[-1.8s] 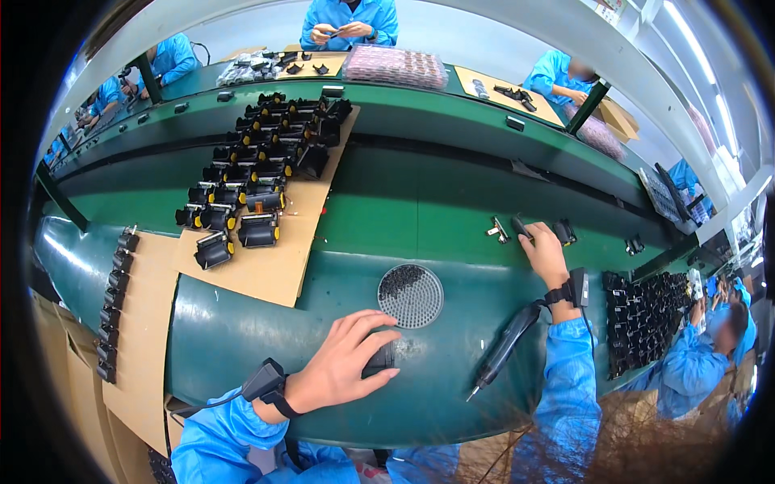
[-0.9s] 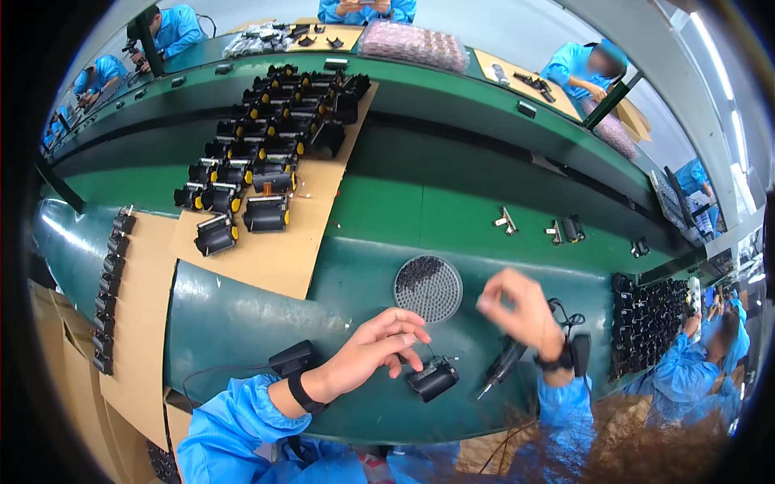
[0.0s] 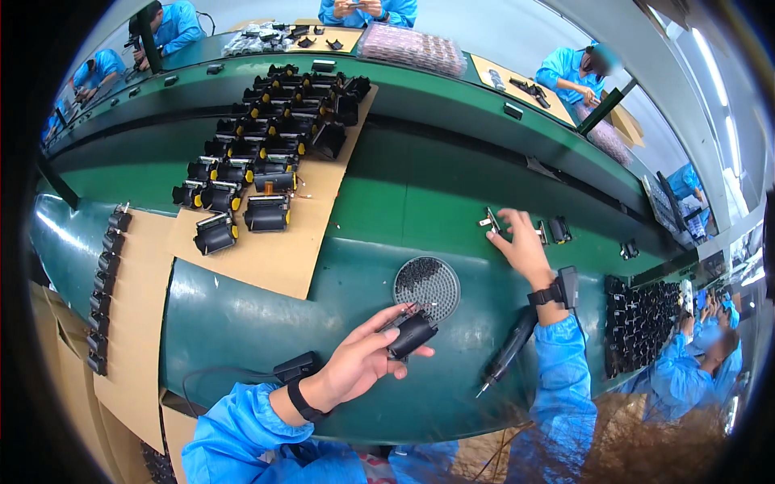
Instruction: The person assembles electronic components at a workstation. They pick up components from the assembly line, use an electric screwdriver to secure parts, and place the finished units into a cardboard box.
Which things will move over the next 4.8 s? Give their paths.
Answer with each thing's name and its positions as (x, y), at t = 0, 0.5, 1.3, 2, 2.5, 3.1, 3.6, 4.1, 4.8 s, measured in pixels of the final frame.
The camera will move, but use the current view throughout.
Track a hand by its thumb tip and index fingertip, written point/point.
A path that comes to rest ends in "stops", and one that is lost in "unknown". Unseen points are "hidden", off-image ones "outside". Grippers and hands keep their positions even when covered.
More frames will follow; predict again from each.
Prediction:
black plastic printer housing: (412, 335) (399, 315) (392, 309) (414, 329) (416, 332) (375, 347) (175, 231) stops
black plastic printer housing: (559, 229) (559, 229) (559, 229) (559, 229) (559, 229) (559, 229) (559, 229) (507, 216) (399, 307)
print head with orange ribbon cable: (490, 220) (497, 232) (420, 309) (414, 313) (416, 319) (385, 314) hidden hidden hidden
left hand: (395, 330)/(410, 301) (389, 323)/(400, 290) (394, 333)/(387, 274) (385, 321)/(404, 303) (398, 337)/(412, 314) (351, 361)/(352, 310) (175, 247)/(168, 211) (170, 239)/(158, 195) (388, 329)/(408, 306)
right hand: (494, 227)/(502, 210) (501, 224)/(501, 211) (420, 315)/(433, 288) (408, 325)/(422, 285) (415, 326)/(418, 288) (426, 319)/(420, 274) (506, 287)/(485, 267) (521, 229)/(535, 207) (472, 241)/(480, 219)

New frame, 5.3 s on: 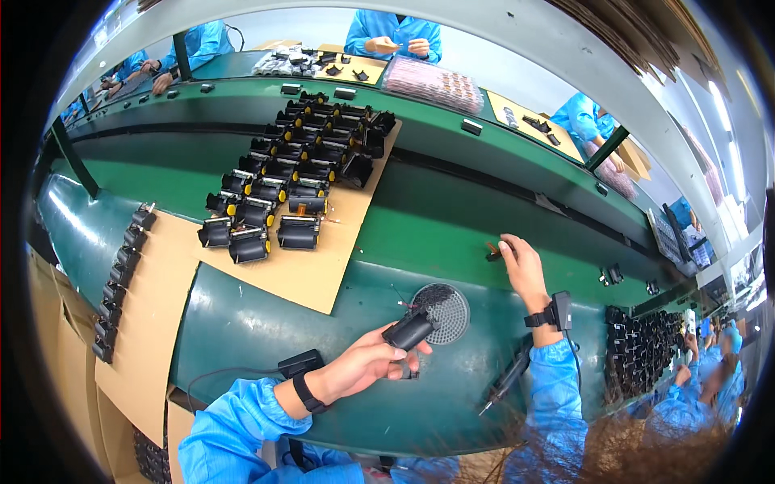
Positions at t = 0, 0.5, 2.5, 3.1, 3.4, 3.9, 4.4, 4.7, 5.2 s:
black plastic printer housing: (409, 332) (405, 326) (421, 348) (416, 348) (422, 351) (428, 358) (434, 363) (428, 351) (416, 359)
print head with orange ribbon cable: (495, 252) (431, 319) (413, 340) (417, 333) (432, 334) (435, 340) (428, 351) (422, 339) (396, 348)
left hand: (402, 349)/(424, 324) (397, 326)/(419, 307) (414, 361)/(422, 332) (399, 335)/(403, 323) (401, 340)/(405, 330) (402, 345)/(413, 333) (407, 361)/(416, 344) (406, 358)/(413, 337) (410, 375)/(424, 339)
right hand: (502, 244)/(504, 236) (452, 313)/(457, 284) (441, 338)/(444, 302) (413, 343)/(419, 321) (413, 343)/(419, 330) (420, 348)/(429, 335) (422, 361)/(436, 341) (438, 354)/(452, 307) (441, 336)/(441, 301)

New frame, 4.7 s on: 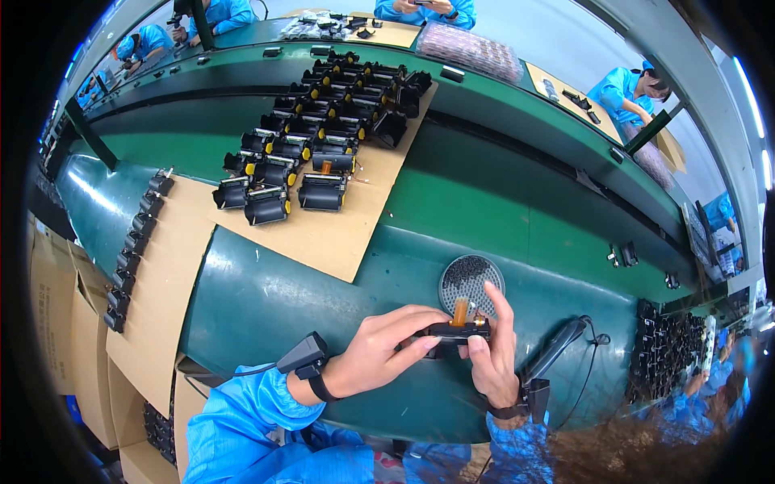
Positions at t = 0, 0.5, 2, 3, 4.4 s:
black plastic printer housing: (458, 333) (447, 338) hidden (301, 220) (301, 220)
black plastic printer housing: (630, 254) (630, 254) (619, 249) (520, 305) (483, 317)
print head with orange ribbon cable: (613, 255) (613, 255) (613, 255) (613, 255) (585, 246)
left hand: (432, 337)/(442, 314) (434, 356)/(454, 318) (367, 246)/(380, 200) (467, 314)/(477, 282) (421, 314)/(439, 290)
right hand: (468, 335)/(486, 283) (472, 315)/(474, 276) (610, 252)/(625, 239) (597, 245)/(603, 241) (572, 228)/(571, 227)

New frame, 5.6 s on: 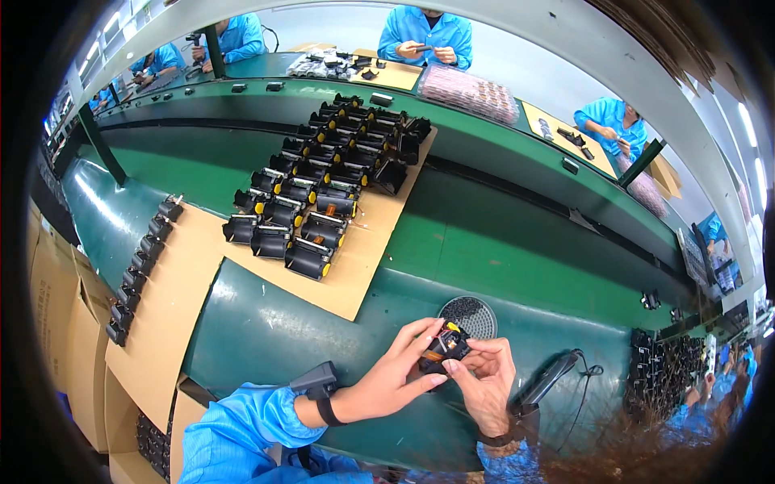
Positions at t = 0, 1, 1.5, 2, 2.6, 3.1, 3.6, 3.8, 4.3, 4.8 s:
black plastic printer housing: (446, 347) (450, 371) (426, 377) (422, 377) (447, 382) stops
print head with orange ribbon cable: (446, 353) (452, 362) (429, 362) (427, 359) (449, 364) stops
black electric screwdriver: (546, 380) (546, 380) (546, 380) (544, 384) (572, 350) (559, 345) (555, 345) (572, 355) (535, 381) (533, 380)
left hand: (440, 376)/(441, 318) (434, 374)/(449, 353) (408, 393)/(428, 361) (402, 395)/(426, 359) (425, 400)/(449, 364) (426, 400)/(451, 364) stops
right hand: (448, 359)/(470, 339) (464, 366)/(471, 324) (476, 362)/(471, 341) (537, 373)/(580, 352) (603, 362)/(600, 310) (589, 358)/(558, 319) (576, 358)/(546, 324) (609, 372)/(578, 333) (559, 416)/(531, 363) (552, 415)/(524, 360)

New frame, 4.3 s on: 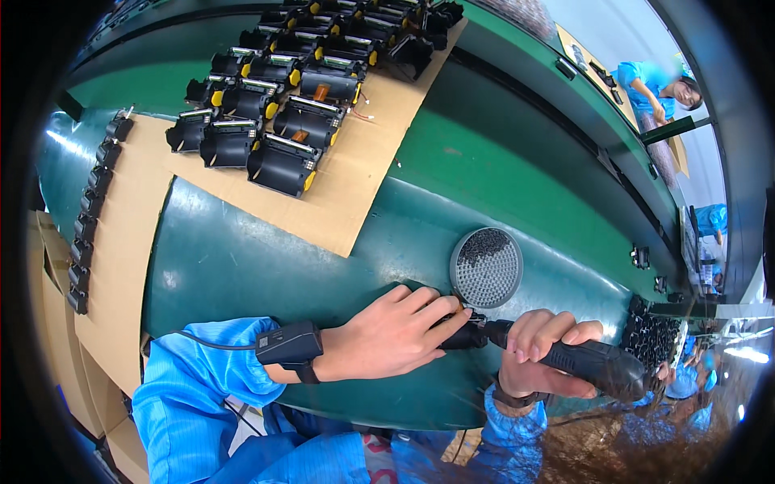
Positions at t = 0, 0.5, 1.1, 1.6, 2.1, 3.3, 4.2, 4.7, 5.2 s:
black plastic printer housing: (463, 334) (463, 335) (458, 332) (459, 334) (460, 333) (460, 334) (459, 324) (355, 295) (352, 301)
black electric screwdriver: (567, 355) (566, 354) (563, 354) (595, 314) (591, 311) (553, 363) (594, 346) (606, 337) (606, 333)
left hand: (437, 351)/(464, 310) (437, 352)/(464, 310) (434, 349)/(457, 303) (434, 349)/(455, 304) (435, 349)/(457, 306) (437, 348)/(453, 302) (437, 342)/(452, 296) (357, 322)/(368, 271) (357, 324)/(368, 288)
right hand: (591, 406)/(571, 335) (586, 405)/(565, 331) (577, 401)/(550, 331) (635, 349)/(608, 291) (627, 347)/(596, 288) (580, 420)/(548, 340) (635, 386)/(608, 324) (631, 349)/(615, 315) (633, 343)/(613, 311)

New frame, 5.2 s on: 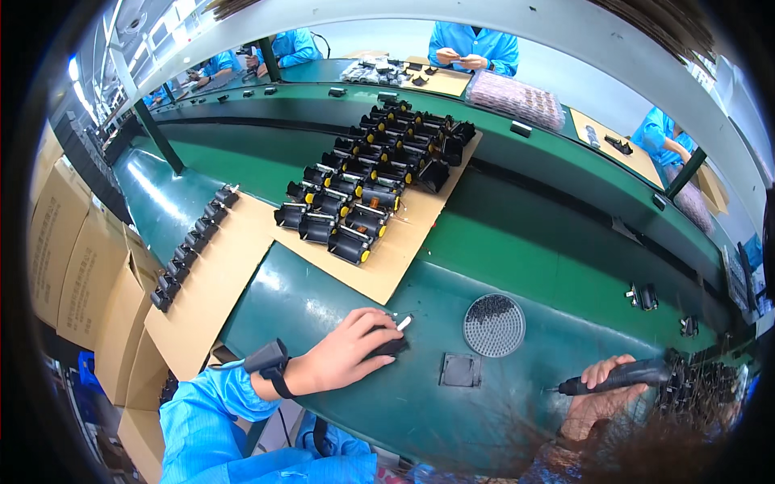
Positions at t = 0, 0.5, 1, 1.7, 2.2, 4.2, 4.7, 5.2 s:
black plastic printer housing: (389, 344) (413, 363) (124, 323) (144, 309) (156, 303) stops
black plastic printer housing: (648, 296) (648, 296) (648, 296) (648, 296) (648, 296) (478, 331) (485, 344) (486, 348)
print head with orange ribbon cable: (633, 295) (633, 295) (633, 295) (633, 295) (633, 295) (550, 324) (494, 349) (480, 332)
black electric screwdriver: (615, 378) (613, 370) hidden hidden (591, 367) (584, 360) stops
left hand: (389, 359)/(399, 331) (420, 379)/(422, 349) (155, 330)/(132, 300) (162, 320)/(152, 289) (160, 297)/(145, 277) (460, 337)/(476, 309) (470, 358)/(480, 309) (473, 364)/(480, 318)
right hand: (649, 384)/(624, 357) (648, 369)/(622, 345) (651, 364)/(622, 347) (653, 365)/(624, 349) (603, 343)/(596, 356) (552, 316)/(564, 295) (497, 350)/(518, 330) (487, 355)/(521, 324)

